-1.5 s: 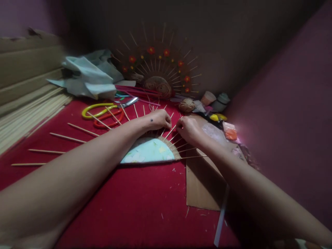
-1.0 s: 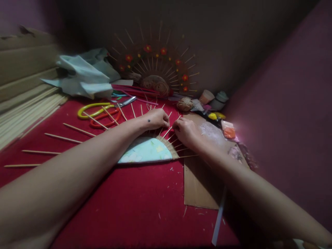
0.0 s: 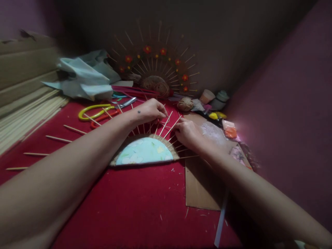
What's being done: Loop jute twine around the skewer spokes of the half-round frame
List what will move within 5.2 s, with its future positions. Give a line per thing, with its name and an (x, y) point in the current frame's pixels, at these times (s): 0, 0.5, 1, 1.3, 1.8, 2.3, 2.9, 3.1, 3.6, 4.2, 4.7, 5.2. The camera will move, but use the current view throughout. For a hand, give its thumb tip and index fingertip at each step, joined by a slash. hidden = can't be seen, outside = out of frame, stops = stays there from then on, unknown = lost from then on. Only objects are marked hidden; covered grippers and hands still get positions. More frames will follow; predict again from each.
strand of jute twine: (170, 124) (172, 128) (180, 130) (182, 129) (183, 129) (184, 131) (189, 124) (192, 121) (195, 110) (198, 120) (188, 134) (186, 141)
left hand: (166, 117)/(168, 118) (167, 126)/(171, 129) (164, 124)/(172, 130) (166, 122)/(173, 123) (170, 127)/(171, 122) unknown
right hand: (177, 131)/(172, 133) (177, 132)/(172, 133) (195, 132)/(186, 130) (197, 134)/(192, 133) (198, 134)/(196, 132) (198, 135)/(195, 136) (201, 125)/(202, 126) (208, 115)/(210, 116) (209, 99)/(206, 98) (217, 114)/(213, 116) (205, 142)/(203, 146) (204, 151)/(202, 155)

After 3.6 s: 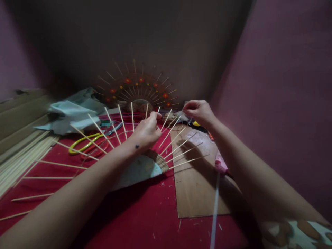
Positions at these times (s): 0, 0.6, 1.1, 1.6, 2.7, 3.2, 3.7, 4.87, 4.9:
pink hot glue gun: (221, 163) (221, 163) (221, 163) (221, 163) (221, 163) (221, 163) (221, 163) (238, 161) (235, 159)
strand of jute twine: (175, 124) (179, 133) (173, 147) (173, 153) (176, 156) (177, 157) (178, 153) (181, 153) (182, 153)
left hand: (158, 131)/(161, 119) (157, 132)/(161, 120) (159, 138)/(161, 128) (161, 138)/(162, 134) (165, 146)/(167, 146) (166, 146)/(167, 145) (159, 140)/(161, 140) (163, 141)/(163, 142) (162, 140)/(163, 141)
right hand: (185, 112)/(183, 112) (193, 125)/(190, 126) (188, 151)/(187, 156) (190, 160)/(189, 165) (196, 165)/(190, 169) (196, 167)/(191, 174) (198, 154)/(196, 159) (232, 169)/(226, 164) (228, 168)/(222, 165)

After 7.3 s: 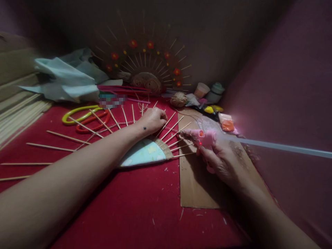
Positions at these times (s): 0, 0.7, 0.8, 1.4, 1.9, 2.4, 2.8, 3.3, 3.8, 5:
pink hot glue gun: (202, 139) (201, 139) (201, 139) (216, 138) (236, 156) (239, 157) (242, 157) stops
strand of jute twine: (173, 131) (173, 131) (173, 131) (181, 137) (182, 136) (184, 137) (178, 131) (178, 133) (177, 131) (179, 134)
left hand: (164, 121)/(168, 122) (164, 121)/(167, 122) (164, 121)/(167, 122) (164, 121)/(168, 122) (164, 118)/(167, 117) (169, 123)/(172, 121) (172, 128)/(174, 127) (173, 129)/(173, 130) (171, 124)/(176, 125) (170, 130)/(178, 134)
right hand: (201, 146)/(200, 156) (201, 147)/(196, 151) (201, 147)/(196, 151) (212, 146)/(205, 145) (240, 163)/(238, 154) (205, 144)/(201, 144) (186, 133)/(184, 136) (185, 136)/(180, 137) (185, 136)/(179, 138) (186, 139)/(178, 138)

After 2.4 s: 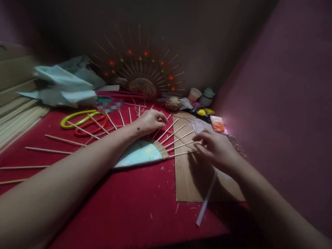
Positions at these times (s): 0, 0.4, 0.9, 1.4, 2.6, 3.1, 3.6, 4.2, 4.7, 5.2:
half-round frame with skewer spokes: (137, 150) (137, 150) (137, 150) (137, 150) (137, 150) (140, 151) (141, 152) (142, 148) (145, 149) (143, 144)
strand of jute twine: (179, 138) (173, 133) (173, 135) (172, 133) (174, 136) (177, 138) (181, 140) (188, 129) (190, 129) (190, 135)
left hand: (165, 126)/(167, 123) (168, 131)/(170, 130) (168, 131)/(169, 132) (167, 127)/(171, 128) (166, 132)/(173, 136) (169, 130)/(170, 131) (171, 134)/(170, 130) (169, 131)/(171, 127) (171, 131)/(174, 126) (172, 124)/(180, 121)
right hand: (198, 143)/(194, 144) (180, 135)/(179, 137) (180, 137)/(175, 138) (180, 137)/(174, 139) (181, 140)/(173, 139) (189, 139)/(182, 133) (194, 141)/(187, 136) (205, 126)/(204, 127) (203, 128)/(202, 128) (200, 144)/(198, 144)

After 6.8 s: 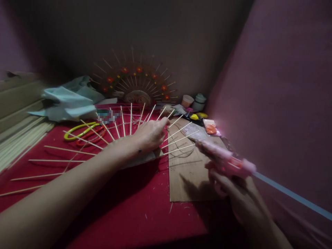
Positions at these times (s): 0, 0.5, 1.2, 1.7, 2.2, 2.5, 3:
pink hot glue gun: (227, 161) (196, 150) (192, 151) (192, 151) (193, 151) (195, 151) (197, 151)
right hand: (212, 168)/(207, 159) (188, 159)/(182, 140) (186, 158)/(180, 138) (186, 159)/(180, 138) (187, 159)/(183, 139) (188, 159)/(182, 142) (189, 159)/(183, 144)

